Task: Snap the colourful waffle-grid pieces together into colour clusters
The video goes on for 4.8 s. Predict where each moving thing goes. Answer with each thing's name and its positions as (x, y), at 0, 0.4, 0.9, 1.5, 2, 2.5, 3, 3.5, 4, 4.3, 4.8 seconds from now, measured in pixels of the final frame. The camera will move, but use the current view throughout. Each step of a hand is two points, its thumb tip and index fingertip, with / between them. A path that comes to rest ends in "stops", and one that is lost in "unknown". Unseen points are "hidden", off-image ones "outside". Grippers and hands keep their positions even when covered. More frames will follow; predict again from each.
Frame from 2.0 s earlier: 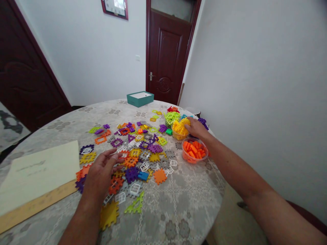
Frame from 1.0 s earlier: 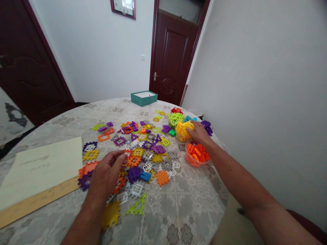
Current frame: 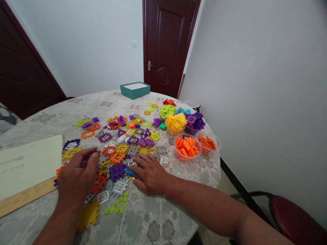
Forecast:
mustard yellow square waffle piece: (88, 215) (88, 215) (88, 215) (88, 205) (93, 184) (85, 186) (84, 185) (79, 191) stops
left hand: (98, 154)/(97, 151) (93, 152)/(93, 149) (89, 206)/(80, 194) (102, 204)/(92, 193) (100, 186)/(96, 173) (130, 188)/(120, 168) (129, 180)/(126, 169) (126, 179)/(124, 168) (113, 178)/(114, 168) (112, 181)/(113, 172) (114, 180)/(116, 174)
right hand: (134, 184)/(129, 169) (135, 185)/(129, 174) (157, 164)/(154, 166) (152, 174)/(154, 170) (149, 170)/(148, 171) (150, 160)/(152, 147) (144, 167)/(145, 157) (160, 154)/(152, 147) (161, 154)/(151, 148) (159, 155)/(150, 153) (156, 156)/(147, 152)

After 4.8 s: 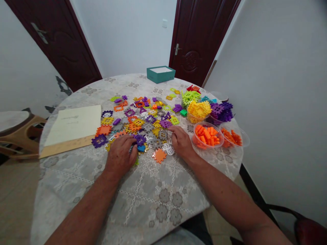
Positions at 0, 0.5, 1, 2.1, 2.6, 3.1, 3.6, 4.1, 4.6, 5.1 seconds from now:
stack of grey waffle pieces: hidden hidden (140, 156) (141, 141) (128, 142) (124, 142) (123, 142) (130, 144) (130, 143) (122, 141)
left hand: (136, 146)/(138, 142) (136, 146)/(138, 142) (141, 154)/(143, 154) (132, 135)/(140, 135) (126, 140)/(127, 137) (118, 137)/(122, 134) (117, 137)/(123, 135) (124, 138)/(131, 136) (127, 143)/(128, 138) (122, 142)/(119, 137)
right hand: (173, 136)/(166, 131) (167, 137)/(164, 134) (148, 154)/(142, 148) (150, 138)/(152, 138) (154, 127)/(153, 126) (153, 138)/(154, 138) (156, 139)/(155, 139) (148, 132)/(151, 136) (152, 133)/(150, 133) (152, 143)/(150, 140)

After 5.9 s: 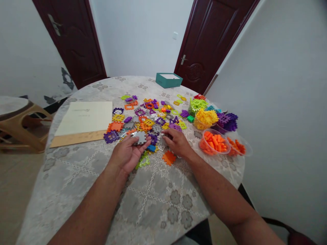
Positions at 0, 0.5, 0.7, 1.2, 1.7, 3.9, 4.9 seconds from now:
stack of grey waffle pieces: (140, 138) (147, 142) (146, 144) (150, 141) (153, 141) (166, 148) (167, 149)
left hand: (140, 139)/(137, 135) (144, 137)/(146, 136) (146, 138)/(146, 135) (151, 137)/(151, 134) (155, 138)/(153, 132) (168, 155)/(165, 143) (171, 156)/(167, 145)
right hand: (164, 137)/(161, 133) (159, 140)/(154, 138) (153, 148)/(147, 145) (150, 151)/(150, 131) (154, 149)/(151, 129) (171, 155)/(163, 140) (174, 157)/(165, 139)

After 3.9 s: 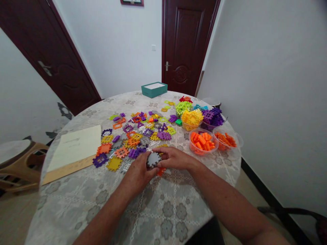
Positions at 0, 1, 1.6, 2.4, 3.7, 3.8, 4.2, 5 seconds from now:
stack of grey waffle pieces: (153, 160) (154, 161) (155, 160) (156, 145) (190, 135) (190, 135) (187, 137) (188, 137)
left hand: (157, 166)/(154, 154) (159, 168)/(155, 156) (157, 167)/(156, 156) (159, 151)/(155, 147) (192, 140)/(189, 132) (193, 140)/(189, 133) (186, 142)/(184, 135) (189, 141)/(186, 130)
right hand: (157, 167)/(150, 152) (160, 169)/(151, 151) (161, 165)/(153, 144) (169, 157)/(161, 150) (164, 202)/(161, 198) (163, 204)/(160, 200) (168, 211)/(168, 210) (169, 204)/(167, 209)

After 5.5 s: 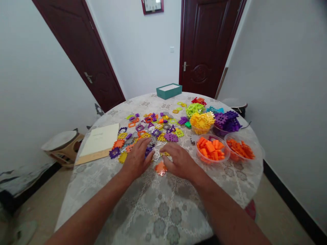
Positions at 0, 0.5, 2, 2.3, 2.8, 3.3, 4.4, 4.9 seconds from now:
pile of mixed colourful waffle pieces: (148, 133) (145, 136) (140, 134) (142, 134) (140, 133) (139, 134) (133, 134) (133, 134)
left hand: (153, 152)/(153, 140) (143, 173)/(137, 152) (149, 154)/(146, 143) (151, 156)/(147, 143) (152, 155)/(146, 143) (152, 154)/(148, 144) (146, 151)/(150, 147) (148, 154)/(151, 146)
right hand: (165, 159)/(160, 153) (155, 165)/(161, 148) (158, 142)/(159, 134) (169, 134)/(175, 128) (166, 133)/(165, 129) (164, 132)/(161, 131) (168, 133)/(166, 135) (166, 135)/(165, 136)

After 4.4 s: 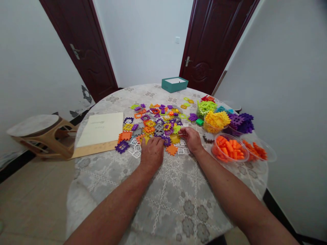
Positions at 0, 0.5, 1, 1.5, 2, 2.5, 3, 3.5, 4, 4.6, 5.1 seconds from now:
dark purple window waffle piece: hidden hidden (164, 143) (164, 143) (162, 136) (163, 138) (160, 138) (163, 139) (162, 141) (153, 134) (152, 135)
left hand: (162, 146)/(165, 141) (163, 148)/(166, 140) (162, 148)/(163, 143) (159, 145)/(161, 144) (157, 139)/(158, 139) (160, 138)/(160, 138) (160, 140)/(158, 133) (161, 141)/(159, 141) (158, 137)/(159, 141) (152, 134)/(150, 137) (150, 135)/(148, 136)
right hand: (186, 128)/(182, 130) (183, 130)/(180, 132) (180, 132)/(177, 134) (176, 138)/(171, 137) (172, 140)/(167, 135) (170, 140)/(168, 139) (166, 143)/(166, 139) (167, 144)/(167, 143) (166, 144)/(167, 144) (178, 131)/(178, 133) (183, 129)/(182, 131)

